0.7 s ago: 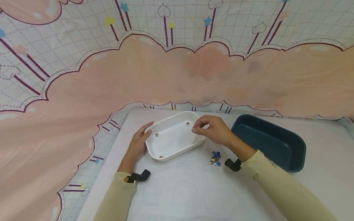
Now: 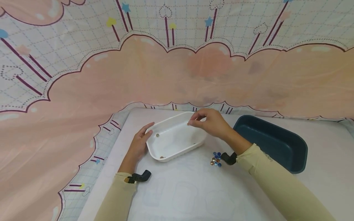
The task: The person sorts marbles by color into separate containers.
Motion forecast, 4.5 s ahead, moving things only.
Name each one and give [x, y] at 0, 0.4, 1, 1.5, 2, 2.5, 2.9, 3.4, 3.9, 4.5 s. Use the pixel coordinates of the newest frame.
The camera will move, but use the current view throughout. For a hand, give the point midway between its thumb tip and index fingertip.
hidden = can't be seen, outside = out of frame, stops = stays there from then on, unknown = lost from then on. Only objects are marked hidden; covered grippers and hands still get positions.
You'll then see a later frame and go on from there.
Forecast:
gold marble: [189, 123] [185, 121] [183, 120] [183, 120] [165, 155] stops
right hand: [186, 123] [182, 121] [180, 120] [180, 121] [181, 121] [187, 124] [193, 131] [199, 144] [203, 155] [207, 160]

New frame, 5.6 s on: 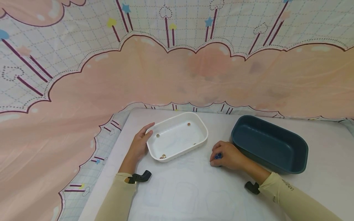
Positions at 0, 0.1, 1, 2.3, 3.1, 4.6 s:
gold marble: hidden hidden hidden [204, 144] [199, 133] [191, 118]
right hand: [207, 162] [207, 162] [208, 159] [200, 145] [195, 132] [187, 117]

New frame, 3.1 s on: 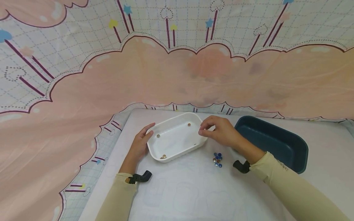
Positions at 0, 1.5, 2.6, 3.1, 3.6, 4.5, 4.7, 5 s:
gold marble: [200, 133] [191, 118] [190, 119] [198, 140] stops
right hand: [196, 132] [188, 118] [187, 119] [188, 118] [192, 121] [202, 138] [203, 142] [205, 148]

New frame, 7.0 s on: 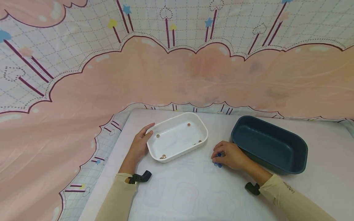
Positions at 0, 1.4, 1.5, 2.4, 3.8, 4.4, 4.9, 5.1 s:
gold marble: hidden hidden hidden [210, 153] [203, 134] [198, 129] [194, 123] [194, 120]
right hand: [208, 159] [208, 158] [209, 158] [206, 153] [199, 133] [196, 128] [192, 122] [191, 120]

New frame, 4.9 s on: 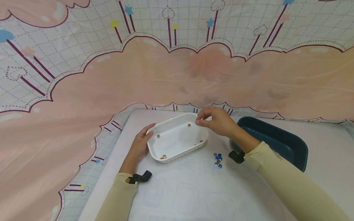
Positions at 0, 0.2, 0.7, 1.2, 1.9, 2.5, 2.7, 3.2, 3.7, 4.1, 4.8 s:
gold marble: [196, 123] [196, 119] [194, 116] [191, 116] [191, 117] [203, 138] stops
right hand: [193, 122] [192, 120] [188, 118] [185, 118] [186, 119] [187, 119] [188, 120] [197, 125] [204, 133] [207, 140] [211, 155]

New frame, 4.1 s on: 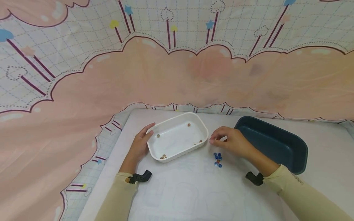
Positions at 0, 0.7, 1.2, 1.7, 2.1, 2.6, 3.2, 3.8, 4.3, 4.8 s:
right hand: [206, 141] [210, 156] [212, 161] [213, 162] [213, 162] [213, 161] [212, 160] [212, 160] [212, 159] [210, 157]

